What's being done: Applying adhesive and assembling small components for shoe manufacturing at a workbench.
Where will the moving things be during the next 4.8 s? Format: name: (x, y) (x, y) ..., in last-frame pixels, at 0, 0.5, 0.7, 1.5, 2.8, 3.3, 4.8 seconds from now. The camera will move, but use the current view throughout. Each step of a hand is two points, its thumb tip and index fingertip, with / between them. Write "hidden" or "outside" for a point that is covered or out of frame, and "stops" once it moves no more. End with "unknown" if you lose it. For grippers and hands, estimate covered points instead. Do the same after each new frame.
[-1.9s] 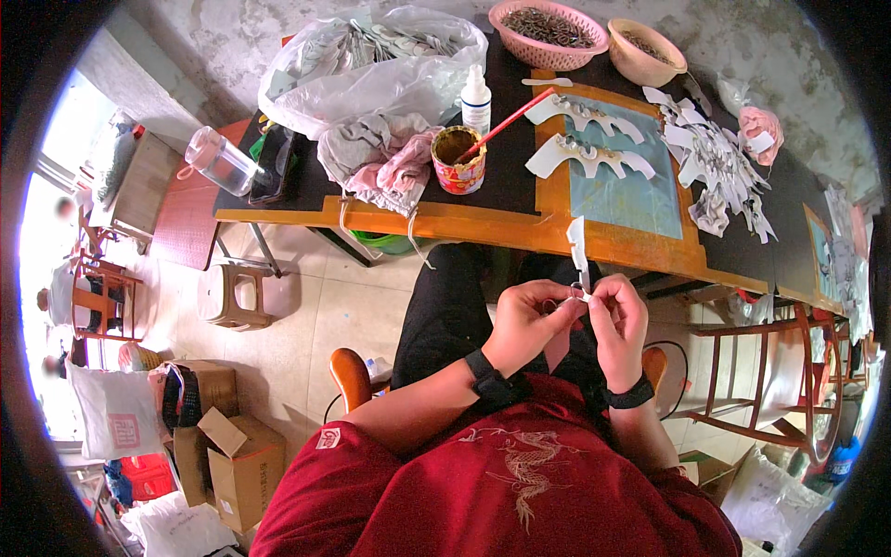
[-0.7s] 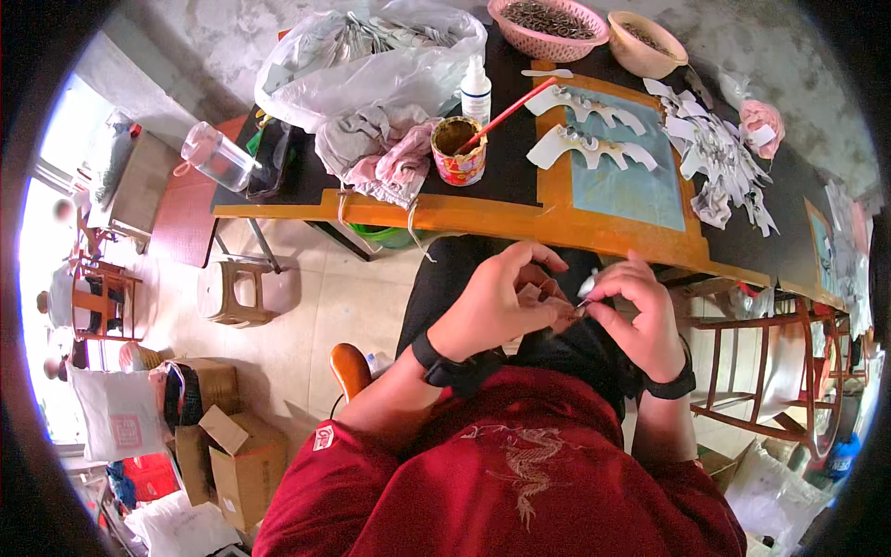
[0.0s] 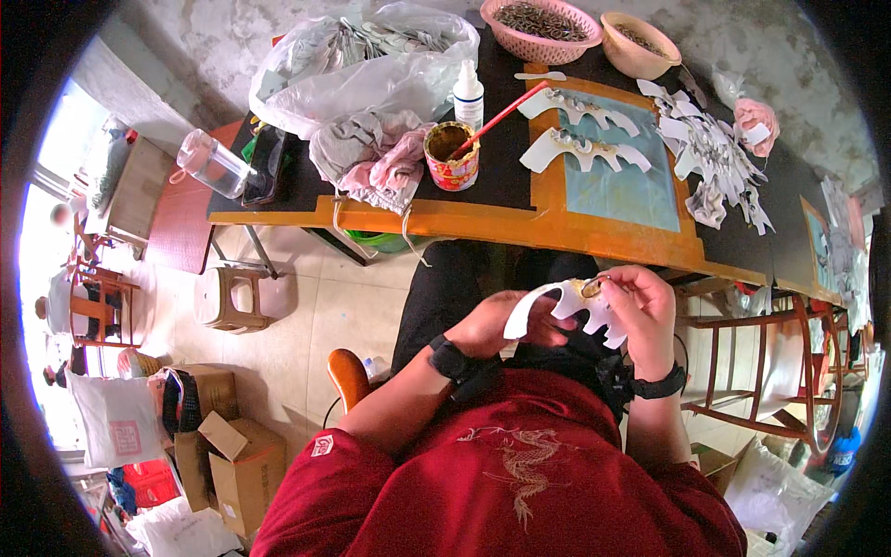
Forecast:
white scalloped shoe piece with metal rings: (574, 298) (561, 290) (554, 288) (546, 283) (533, 304) (525, 267) (525, 289)
left hand: (537, 295)/(563, 304) (563, 307)/(567, 309) (557, 308)/(559, 309) (553, 306)/(544, 307) (534, 304)/(542, 289) (529, 291)/(524, 286) (530, 304)/(542, 285)
right hand: (607, 286)/(603, 279) (588, 305)/(588, 296) (585, 300)/(588, 286) (573, 310)/(583, 306) (566, 296)/(558, 307) (583, 302)/(597, 284) (564, 306)/(573, 285)

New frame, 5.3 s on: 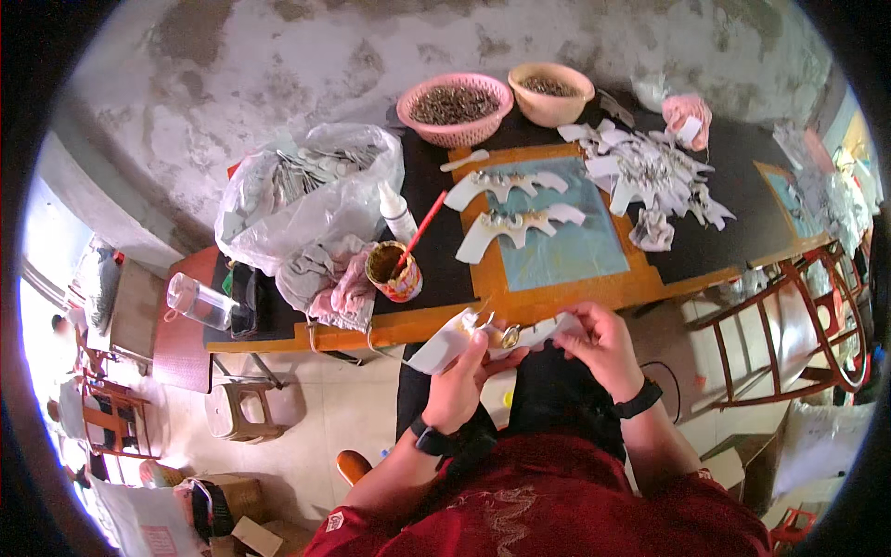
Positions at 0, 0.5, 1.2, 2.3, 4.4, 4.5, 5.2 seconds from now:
white scalloped shoe piece with metal rings: (490, 336) (530, 273) stops
left hand: (477, 332)/(492, 317) (506, 344)/(505, 325) (489, 296)/(478, 299) (493, 291)/(478, 281) (485, 286)/(475, 282) (485, 286)/(475, 281) (483, 282)/(469, 268)
right hand: (558, 336)/(562, 312) (583, 261)/(592, 241) (599, 248)/(600, 233) (596, 249)/(598, 240) stops

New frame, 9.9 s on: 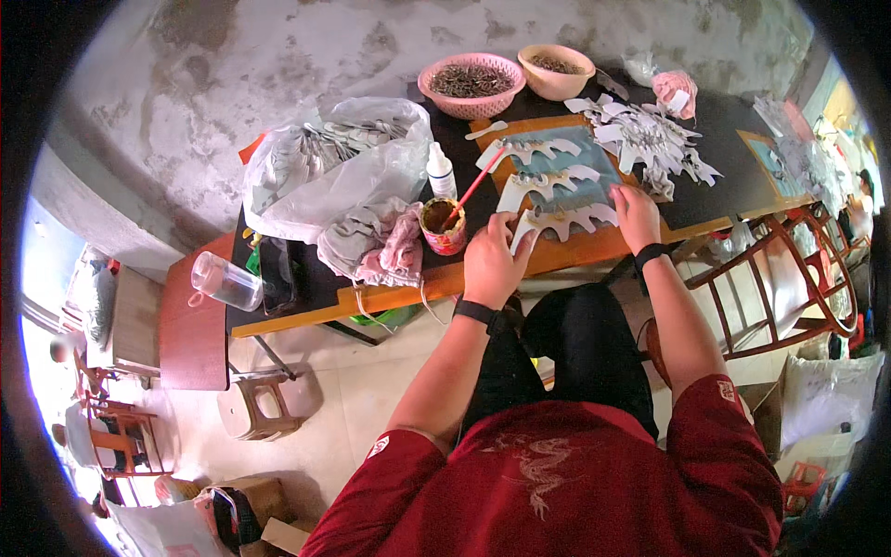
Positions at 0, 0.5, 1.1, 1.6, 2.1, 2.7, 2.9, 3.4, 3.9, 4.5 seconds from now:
white scalloped shoe piece with metal rings: (562, 220) (555, 223) (557, 220) (558, 219) (557, 219) (562, 236) (565, 257) (577, 275) (599, 289) (581, 313)
left hand: (532, 237)/(511, 222) (519, 232)/(501, 224) (519, 231)/(503, 231) (521, 225)/(505, 230) (519, 227)/(503, 232) (534, 250)/(530, 254) (541, 286)/(535, 290) (570, 338)/(560, 338) (588, 339)/(578, 305) (574, 339)/(576, 327)
right hand: (616, 191)/(615, 189) (608, 200)/(610, 198) (607, 199)/(611, 193) (610, 194)/(612, 193) (609, 197)/(612, 196) (577, 263)/(576, 273) (581, 254)/(571, 265) (592, 279)/(587, 277) (607, 317)/(613, 309) (597, 321)/(599, 310)

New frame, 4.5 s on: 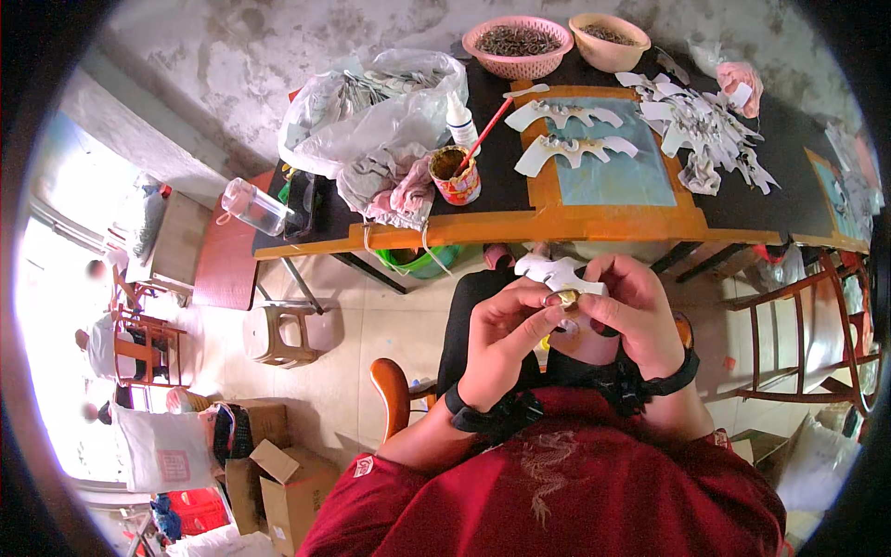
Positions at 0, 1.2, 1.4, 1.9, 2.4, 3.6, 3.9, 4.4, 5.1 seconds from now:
white scalloped shoe piece with metal rings: (568, 285) (559, 274) (567, 278) (572, 280) (562, 306) (552, 297) (548, 301) (541, 293) (543, 307)
left hand: (554, 313)/(559, 300) (556, 314)/(556, 298) (556, 317)/(554, 303) (555, 311)/(555, 300) (549, 324)/(552, 312) (492, 310)/(530, 282) (536, 316)/(549, 299) (540, 301)/(538, 291) (555, 332)/(548, 305)
right hand: (583, 298)/(591, 287) (571, 304)/(582, 294) (579, 304)/(588, 299) (582, 303)/(587, 300) (581, 310)/(578, 288) (577, 305)/(593, 268) (572, 307)/(582, 289) (572, 300)/(580, 288) (578, 310)/(582, 301)

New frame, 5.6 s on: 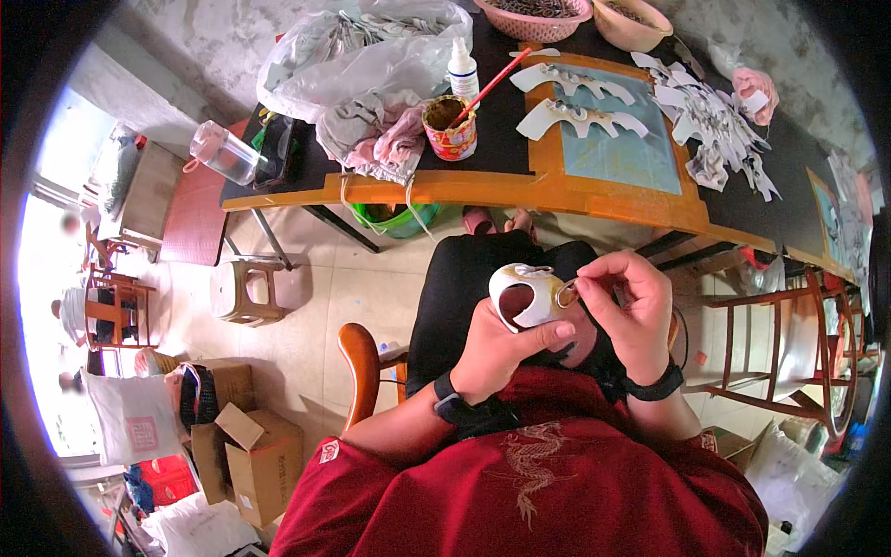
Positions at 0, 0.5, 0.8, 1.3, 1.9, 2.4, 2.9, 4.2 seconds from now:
white scalloped shoe piece with metal rings: (547, 297) (554, 300) (559, 304) (535, 290) (524, 291) (509, 276) (494, 309) (498, 320)
left hand: (567, 329)/(559, 291) (562, 326)/(558, 287) (554, 326)/(555, 289) (543, 297)/(538, 282) (536, 301)/(533, 283) (523, 289)/(519, 270) (528, 312)/(512, 283) (514, 327)/(488, 283)
right hand: (583, 279)/(586, 273) (584, 286)/(589, 279) (589, 287)/(597, 281) (575, 296)/(584, 284) (569, 309)/(576, 299) (570, 325)/(559, 296) (560, 326)/(548, 320) (574, 332)/(580, 310)

